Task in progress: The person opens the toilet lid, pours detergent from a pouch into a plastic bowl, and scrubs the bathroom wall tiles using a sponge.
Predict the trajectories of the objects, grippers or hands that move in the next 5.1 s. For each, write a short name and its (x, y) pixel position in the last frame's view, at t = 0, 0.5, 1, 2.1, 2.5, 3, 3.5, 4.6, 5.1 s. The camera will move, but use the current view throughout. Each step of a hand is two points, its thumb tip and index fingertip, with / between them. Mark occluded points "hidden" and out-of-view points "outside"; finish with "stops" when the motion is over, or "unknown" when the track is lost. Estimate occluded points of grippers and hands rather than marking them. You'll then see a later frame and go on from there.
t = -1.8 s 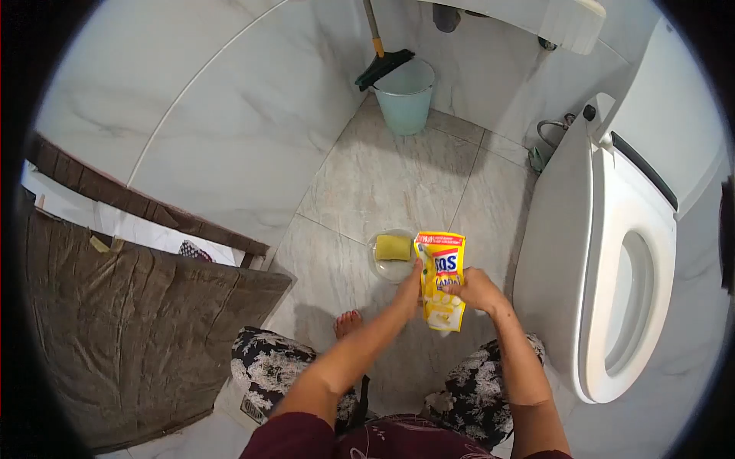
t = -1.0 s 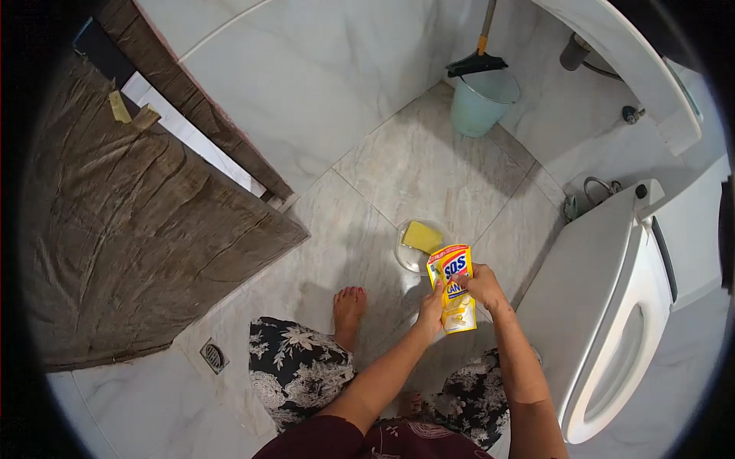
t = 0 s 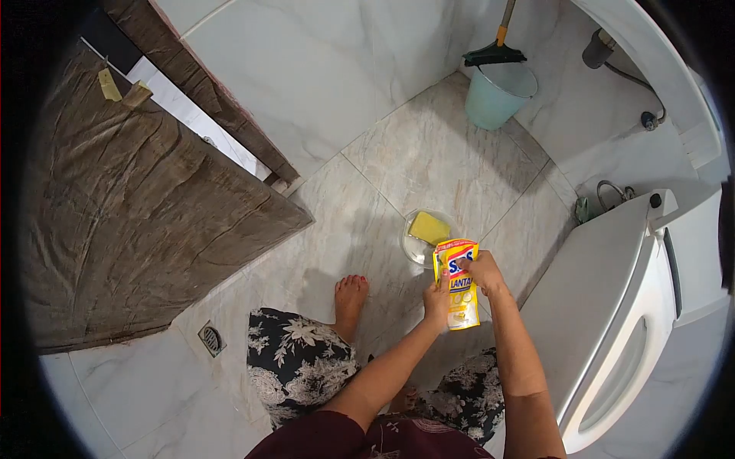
yellow detergent pouch: (459, 283) (461, 287) (462, 289) (458, 289) (456, 287) (458, 285) (471, 283) (558, 261) (557, 264)
yellow sponge: (430, 227) (430, 227) (430, 227) (430, 227) (430, 227) (430, 227) (430, 227) (430, 227) (430, 256)
clear plastic bowl: (428, 238) (428, 238) (428, 238) (428, 238) (428, 238) (428, 238) (428, 238) (428, 238) (430, 261)
left hand: (444, 271)/(454, 282) (445, 272)/(452, 279) (443, 276)/(450, 281) (439, 277)/(447, 272) (437, 272)/(443, 268) (438, 271)/(442, 266) (453, 273)/(458, 268) (416, 275)/(413, 269) (414, 278)/(400, 271)
right hand: (457, 261)/(457, 260) (460, 265)/(459, 263) (460, 268)/(459, 268) (459, 268)/(461, 267) (454, 266)/(455, 264) (456, 264)/(455, 262) (482, 261)/(485, 254) (534, 256)/(541, 238) (436, 278)/(432, 267)

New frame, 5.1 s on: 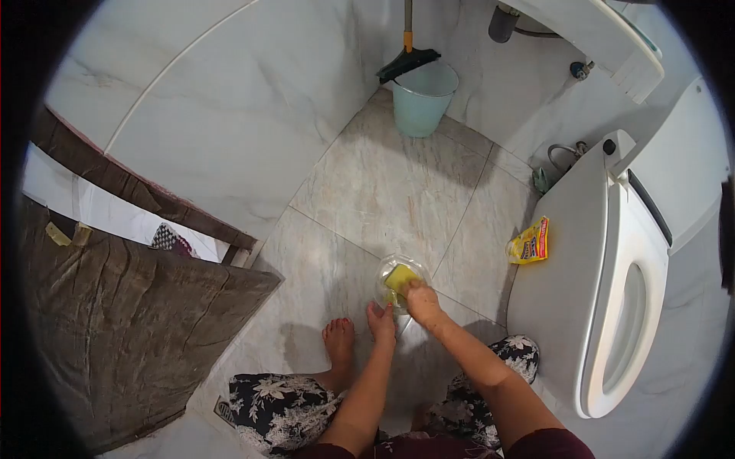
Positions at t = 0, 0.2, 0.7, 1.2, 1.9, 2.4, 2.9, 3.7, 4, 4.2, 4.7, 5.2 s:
yellow sponge: (401, 279) (397, 284) (396, 289) (402, 286) (433, 276) (428, 302) (56, 326) hidden hidden hidden hidden hidden
clear plastic bowl: (402, 283) (402, 286) (406, 292) (410, 295) (442, 274) (439, 292) hidden hidden hidden hidden hidden hidden
left hand: (389, 305)/(374, 303) (397, 311)/(382, 306) (398, 316)/(382, 303) (398, 320)/(382, 302) (437, 301)/(418, 283) (384, 324)/(373, 276) unknown
right hand: (408, 300)/(402, 290) (407, 294)/(401, 282) (410, 305)/(401, 285) (406, 304)/(403, 290) (443, 282)/(440, 268) (450, 352)/(434, 298) unknown

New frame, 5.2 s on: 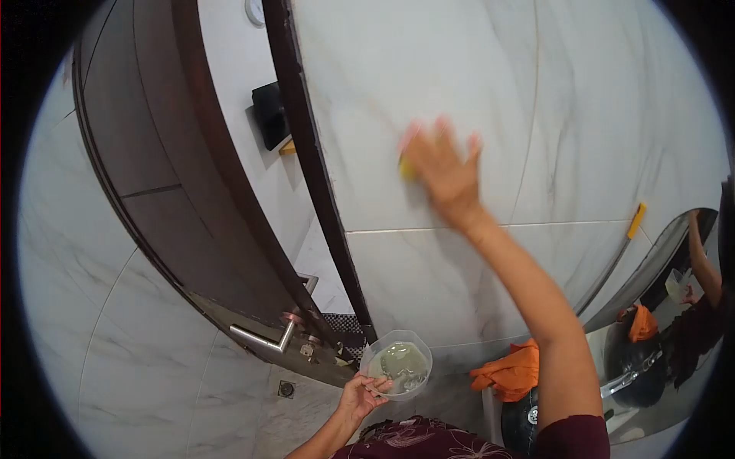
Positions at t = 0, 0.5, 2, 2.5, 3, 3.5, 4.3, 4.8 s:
yellow sponge: (411, 164) (503, 129) (648, 144) (554, 155) (411, 167) (379, 269) (558, 181) (609, 211)
clear plastic bowl: (396, 365) (394, 369) (408, 361) (413, 359) (403, 363) (396, 370) (402, 365) (414, 363)
left hand: (369, 380)/(374, 366) (367, 383)/(370, 369) (377, 374)/(387, 364) (385, 373)/(388, 357) (380, 379)/(379, 364) (372, 388)/(373, 381) (374, 380)/(381, 369) (387, 376)/(392, 362)
right hand: (427, 166)/(409, 144) (511, 141)/(514, 110) (641, 149)/(657, 141) (553, 166)/(554, 140) (429, 167)/(403, 152) (387, 273)/(361, 267) (542, 194)/(574, 176) (602, 212)/(614, 207)

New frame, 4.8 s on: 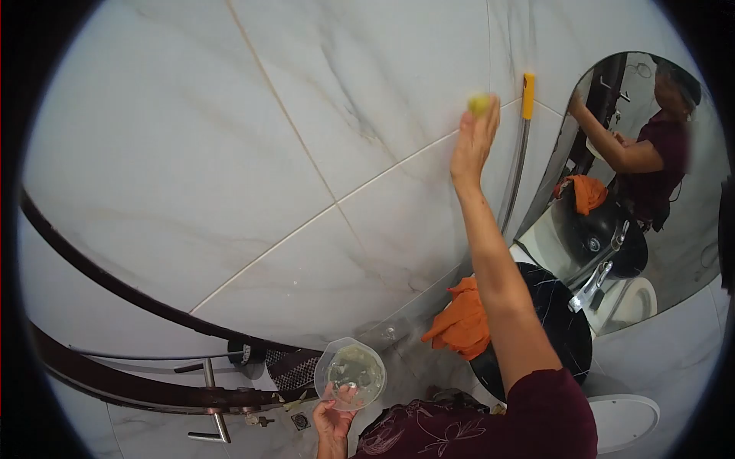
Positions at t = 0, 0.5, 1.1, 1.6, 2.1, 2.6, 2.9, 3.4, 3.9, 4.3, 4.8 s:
yellow sponge: (479, 106) (466, 223) (252, 344) (313, 406) (181, 241) (205, 315) (296, 318) (426, 233) (467, 197) (480, 213) (506, 175)
clear plastic bowl: (350, 374) (354, 372) (334, 399) (323, 399) (328, 389) (337, 398) (335, 391) (338, 394) (342, 387) (348, 379) (369, 367)
left hand: (332, 403)/(331, 384) (336, 402)/(336, 384) (320, 423)/(316, 406) (310, 421)/(306, 405) (314, 413)/(314, 401) (327, 425)/(329, 411) (324, 421)/(324, 406) (325, 425)/(326, 406) (327, 419)/(328, 402) (334, 411)/(337, 394) (354, 396)/(354, 376)
right hand: (468, 113)/(485, 97) (457, 218)/(454, 216) (268, 340)/(248, 344) (321, 405)/(309, 404) (216, 272)/(172, 251) (221, 301)/(186, 302) (298, 329)/(273, 337) (406, 237)/(430, 223) (451, 193)/(476, 195) (473, 205)/(480, 205) (497, 172)/(508, 169)

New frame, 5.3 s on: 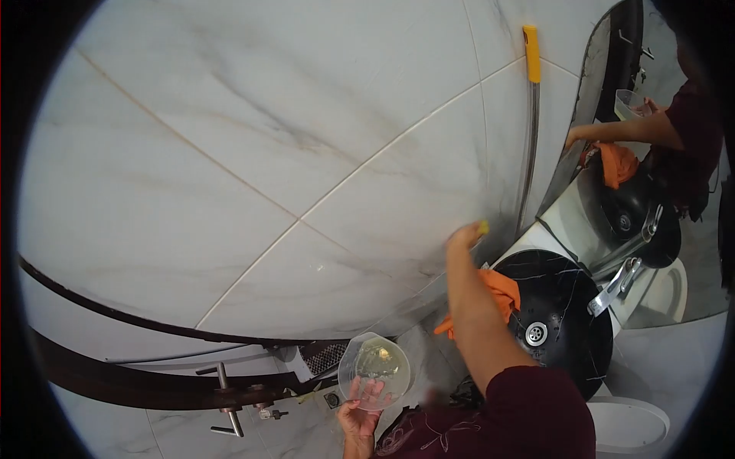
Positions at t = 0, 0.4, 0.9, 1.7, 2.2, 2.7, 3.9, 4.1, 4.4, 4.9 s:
yellow sponge: (481, 228) (443, 222) (423, 247) (339, 78) (492, 107) (120, 194) (296, 384) (338, 398) (349, 390) (332, 382)
clear plastic bowl: (374, 371) (355, 388) (346, 399) (352, 376) (365, 363) (357, 379) (350, 391) (348, 387) stops
left hand: (357, 403)/(359, 379) (338, 418)/(340, 396) (329, 426)/(332, 408) (335, 405)/(342, 387) (347, 395)/(352, 376) (342, 406)/(339, 389) (341, 417)/(337, 400) (340, 414)/(334, 396) (341, 411)/(338, 391) (339, 407)/(337, 389)
right hand: (478, 221)/(480, 226) (429, 214)/(449, 214) (397, 244)/(432, 239) (320, 116)/(355, 43) (470, 115)/(500, 99) (156, 227)/(109, 199) (305, 382)/(288, 381) (348, 394)/(330, 396) (356, 390)/(341, 390) (333, 395)/(322, 385)

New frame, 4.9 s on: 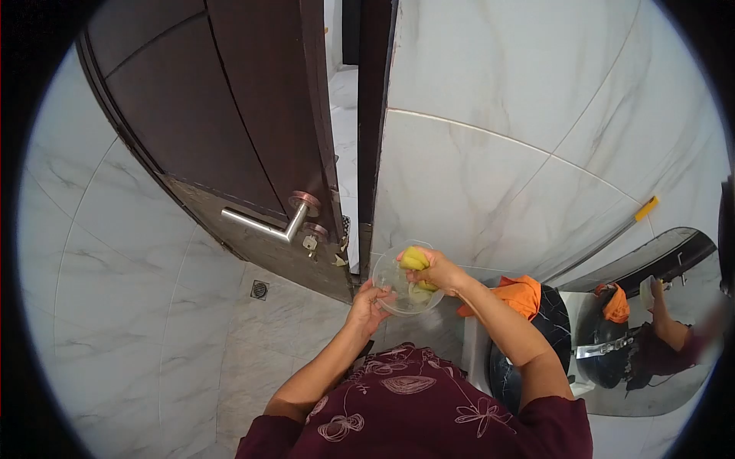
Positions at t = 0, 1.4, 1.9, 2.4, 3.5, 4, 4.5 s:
yellow sponge: (417, 264) (427, 129) (471, 3) (481, 146) (642, 200) (602, 223) (509, 254)
clear plastic bowl: (408, 279) (400, 281) (402, 274) (404, 276) (426, 289) (439, 283) (415, 296)
left hand: (384, 293)/(382, 277) (376, 298)/(373, 281) (378, 290)/(375, 277) (376, 291)/(379, 281) (402, 300)/(401, 288) (418, 296)/(419, 279) (395, 307)/(395, 287)
right hand: (406, 276)/(399, 260) (451, 126)/(424, 106) (497, 19)/outside (503, 148)/(477, 135) (635, 191)/(649, 199) (597, 215)/(605, 221) (519, 245)/(511, 246)

